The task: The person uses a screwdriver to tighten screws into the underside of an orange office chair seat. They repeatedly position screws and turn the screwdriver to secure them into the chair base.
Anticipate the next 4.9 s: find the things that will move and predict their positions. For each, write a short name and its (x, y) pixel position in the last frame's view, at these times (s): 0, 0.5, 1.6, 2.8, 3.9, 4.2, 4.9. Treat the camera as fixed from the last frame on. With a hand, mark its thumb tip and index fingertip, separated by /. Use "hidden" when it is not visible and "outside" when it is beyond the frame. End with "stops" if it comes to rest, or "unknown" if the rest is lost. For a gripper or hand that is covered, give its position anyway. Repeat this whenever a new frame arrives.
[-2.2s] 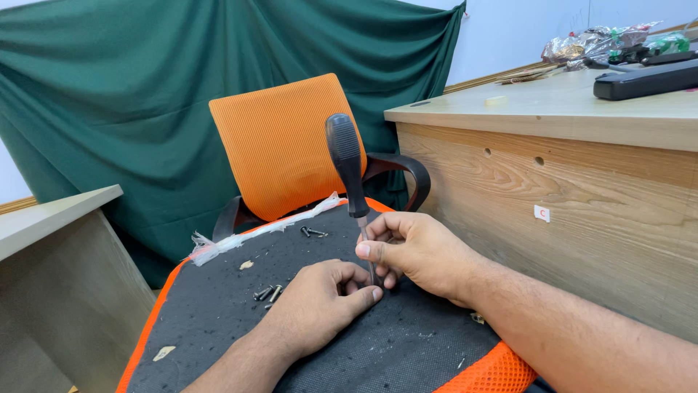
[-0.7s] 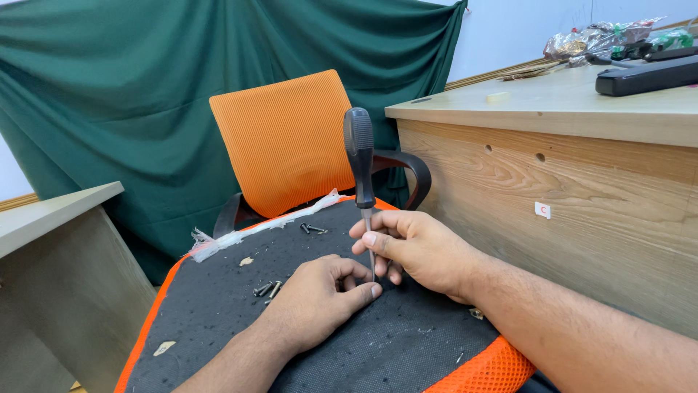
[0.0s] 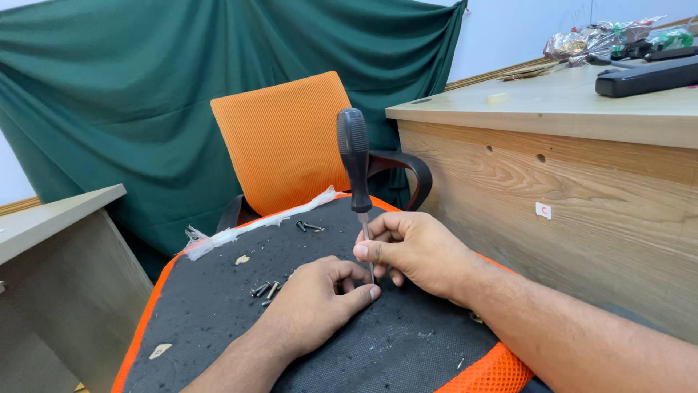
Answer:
black-handled screwdriver: (360, 195) (355, 198) (364, 191) (355, 178) (334, 203) stops
orange chair seat with black underside: (321, 297) (321, 297) (323, 291) (346, 287) (349, 296) stops
left hand: (378, 295)/(367, 292) (378, 296)/(368, 296) (363, 317)/(351, 279) (337, 275)/(303, 258) (299, 296)/(299, 283) (296, 300)/(294, 284) (305, 315)/(298, 309)
right hand: (360, 247)/(361, 251) (360, 251)/(362, 249) (365, 242)/(355, 241) (348, 230)/(348, 224) (318, 251)/(318, 246) (318, 253)/(316, 248) (322, 254)/(322, 251)

